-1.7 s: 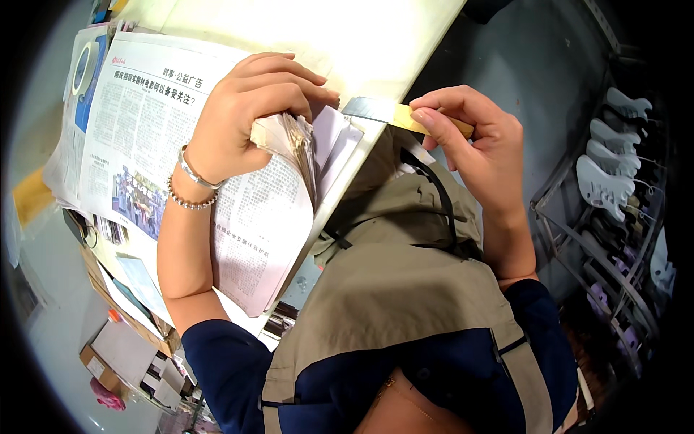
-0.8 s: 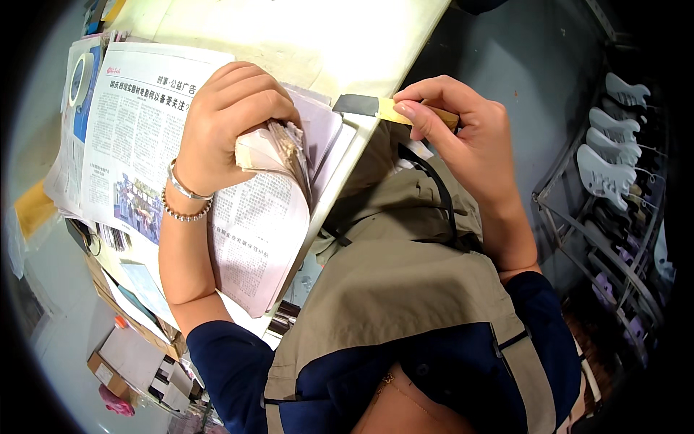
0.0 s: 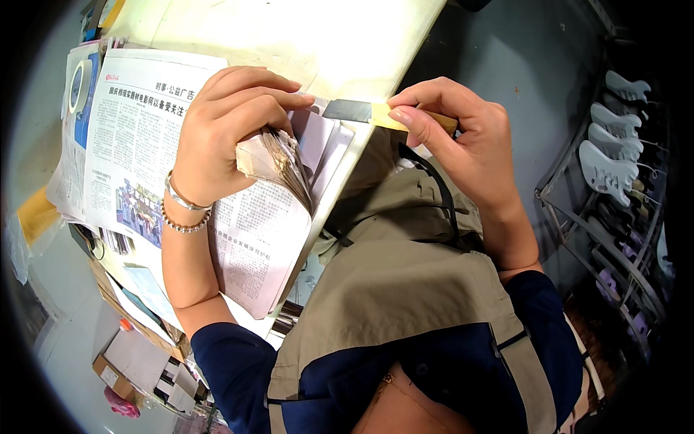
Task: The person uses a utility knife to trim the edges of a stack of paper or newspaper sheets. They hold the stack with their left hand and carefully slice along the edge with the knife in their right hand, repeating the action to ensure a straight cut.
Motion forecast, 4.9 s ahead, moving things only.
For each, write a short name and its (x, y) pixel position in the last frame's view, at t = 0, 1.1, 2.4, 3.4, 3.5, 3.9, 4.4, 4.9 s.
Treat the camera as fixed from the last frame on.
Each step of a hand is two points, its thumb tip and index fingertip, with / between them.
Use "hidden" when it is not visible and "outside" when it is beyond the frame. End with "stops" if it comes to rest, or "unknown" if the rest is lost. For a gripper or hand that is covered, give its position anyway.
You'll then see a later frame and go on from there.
yellow-handled utility knife: (386, 115) (374, 77) hidden (380, 122) (382, 120) (393, 109) (394, 114) (395, 116)
stack of folded newspapers: (280, 200) (279, 199) (237, 228) (274, 204) stops
left hand: (289, 142)/(270, 133) (302, 153)/(284, 124) (193, 89)/(227, 98) (302, 142)/(270, 133) (300, 148)/(269, 132) (288, 146)/(270, 125) (294, 150)/(265, 134) (284, 155)/(273, 132)
right hand: (396, 111)/(394, 106) (360, 65)/(368, 67) (277, 308)/(283, 297) (390, 112)/(386, 110) (393, 109)/(388, 106) (402, 101)/(401, 99) (403, 109)/(402, 105) (405, 110)/(404, 106)

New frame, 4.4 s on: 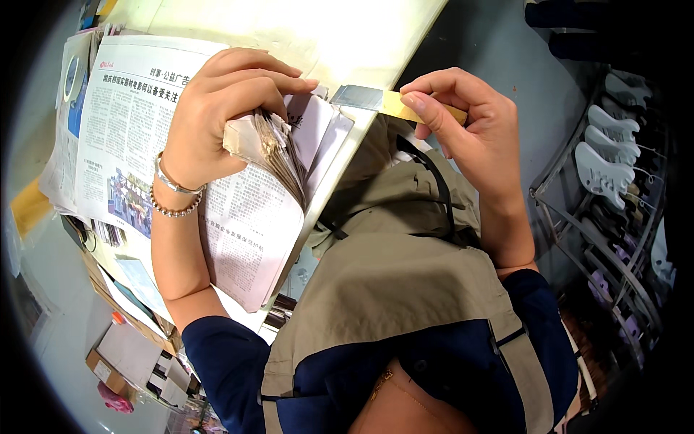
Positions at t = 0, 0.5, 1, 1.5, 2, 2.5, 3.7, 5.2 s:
yellow-handled utility knife: (396, 104) (397, 106) (392, 90) (385, 72) (365, 57) (350, 78) (325, 240) (396, 105)
stack of folded newspapers: (273, 192) (274, 193) (273, 193) (273, 191) (274, 190) (275, 191) (236, 205) (273, 192)
left hand: (291, 138)/(262, 121) (281, 143)/(270, 119) (285, 140)/(271, 118) (291, 148)/(272, 120) (296, 148)/(278, 117) (295, 148)/(279, 112) (208, 102)/(239, 98) (297, 149)/(272, 123)
right hand: (406, 99)/(405, 95) (407, 100)/(406, 96) (396, 80)/(395, 76) (377, 55)/(386, 55) (353, 46)/(371, 53) (335, 75)/(345, 76) (328, 231)/(326, 223) (406, 98)/(405, 95)

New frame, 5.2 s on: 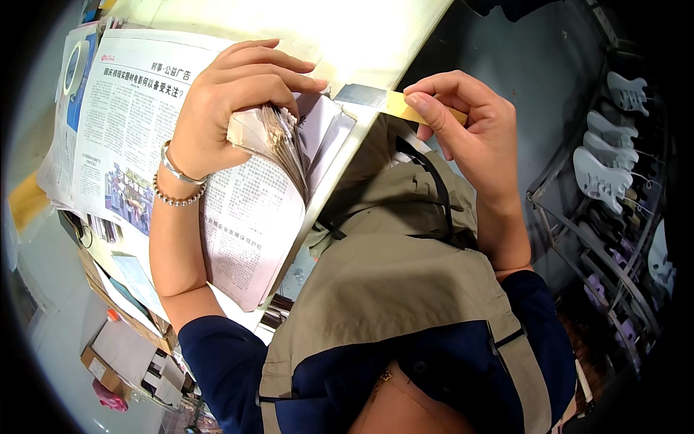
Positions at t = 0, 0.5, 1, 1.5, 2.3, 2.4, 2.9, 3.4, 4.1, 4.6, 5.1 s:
yellow-handled utility knife: (399, 105) (391, 118) (394, 102) (392, 104) (389, 102) (395, 92) (377, 69) (366, 66) (324, 158) (364, 128) (405, 99)
stack of folded newspapers: (273, 190) (275, 190) (273, 191) (274, 191) (274, 192) (274, 191) (275, 190) (274, 190) (248, 197) (225, 209) (264, 193)
left hand: (299, 147)/(274, 120) (298, 142)/(274, 120) (284, 140)/(277, 109) (291, 142)/(266, 120) (286, 138)/(272, 118) (288, 137)/(274, 118) (296, 144)/(279, 111) (298, 149)/(280, 109) (265, 113)/(257, 106) (181, 68)/(210, 83) (294, 125)/(265, 114)
right hand: (409, 99)/(408, 95) (400, 111)/(399, 107) (405, 94)/(401, 93) (401, 98)/(400, 94) (400, 95)/(399, 91) (403, 84)/(402, 80) (365, 49)/(375, 61) (356, 52)/(370, 63) (316, 150)/(321, 151) (274, 292)/(277, 279) (416, 91)/(411, 90)

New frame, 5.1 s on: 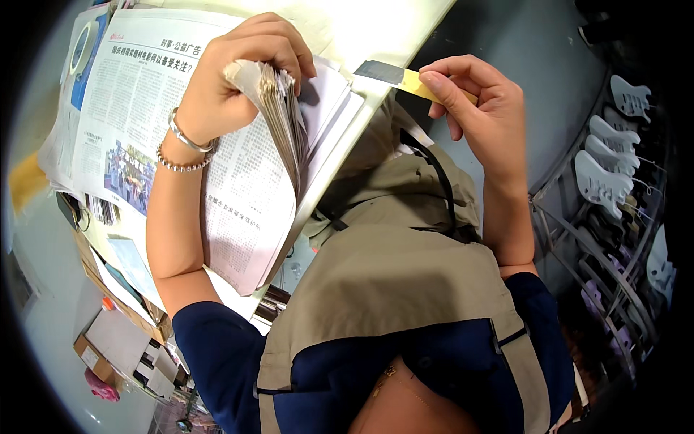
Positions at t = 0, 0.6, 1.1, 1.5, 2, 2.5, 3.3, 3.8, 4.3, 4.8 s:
yellow-handled utility knife: (413, 82) (404, 83) (403, 83) (401, 86) (394, 88) (395, 91) (394, 68) (392, 56) (368, 51) (363, 70)
stack of folded newspapers: (268, 168) (272, 166) (274, 169) (275, 170) (276, 172) (276, 170) (279, 165) stops
left hand: (303, 99)/(274, 91) (302, 111)/(277, 92) (297, 126)/(272, 97) (290, 126)/(272, 96) (293, 120)/(279, 97) (296, 116)/(283, 91) (293, 107)/(288, 84) (299, 111)/(290, 82) (306, 116)/(295, 82) (310, 120)/(295, 82)
right hand: (424, 74)/(419, 75) (412, 74)/(410, 74) (412, 74)/(411, 78) (408, 76)/(408, 78) (398, 79)/(397, 80) (400, 81)/(398, 84) (399, 57)/(398, 58) (386, 43)/(391, 47) (355, 42)/(369, 49) (349, 59)/(356, 62)

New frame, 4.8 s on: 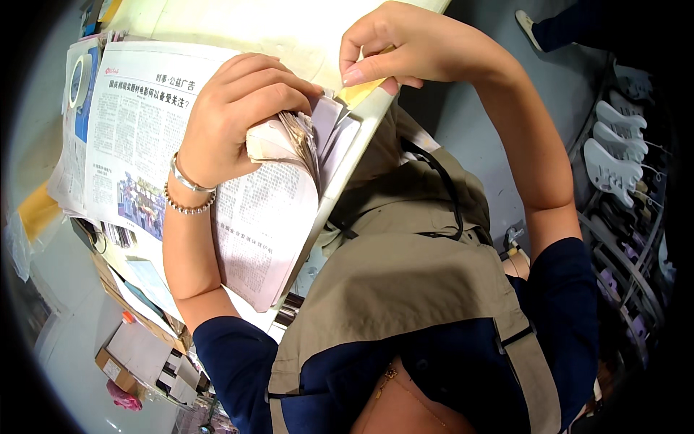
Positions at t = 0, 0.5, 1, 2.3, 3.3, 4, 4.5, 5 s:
yellow-handled utility knife: (359, 90) (319, 197) hidden (400, 107) (394, 107) (389, 88) (359, 96) (319, 209)
stack of folded newspapers: (285, 192) (258, 209) (246, 206) (283, 196) (284, 196) (283, 196) (285, 194) (257, 210)
left hand: (309, 148)/(291, 110) (258, 96)/(255, 103) (211, 75)/(239, 86) (304, 148)/(283, 112) (292, 142)/(277, 120) (304, 157)/(281, 119) (301, 167)/(290, 110) (266, 102)/(254, 109)
right hand: (342, 81)/(352, 81) (309, 190)/(312, 190) (293, 288)/(298, 277) (405, 98)/(404, 99) (399, 99)/(399, 98) (380, 73)/(391, 75) (343, 89)/(355, 85) (312, 204)/(318, 198)

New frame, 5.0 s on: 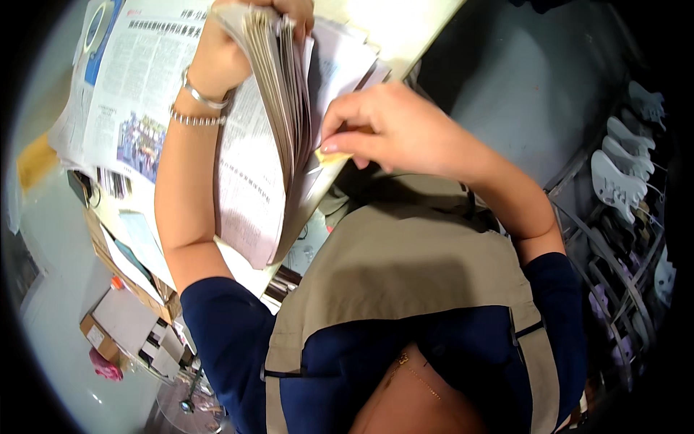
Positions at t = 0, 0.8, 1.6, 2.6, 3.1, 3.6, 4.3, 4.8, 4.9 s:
yellow-handled utility knife: (335, 155) (442, 59) (432, 60) (430, 60) (431, 60) (430, 57) (422, 29) (408, 24) (395, 33)
stack of folded newspapers: (271, 141) (290, 131) (301, 129) (304, 129) (305, 131) (304, 132) (306, 129) stops
left hand: (303, 28)/(285, 40) (329, 55)/(300, 48) (329, 74)/(308, 55) (339, 85)/(308, 47) (331, 99)/(306, 53) (320, 82)/(306, 54) (330, 108)/(318, 50) (328, 103)/(324, 46) (329, 104)/(324, 46)
right hand: (329, 147)/(335, 145) (450, 51)/(444, 51) (439, 52)/(437, 54) (438, 51)/(435, 53) (439, 51)/(435, 54) (439, 48)/(435, 51) (416, 12)/(423, 22) (398, 14)/(408, 23) (381, 24)/(393, 31)

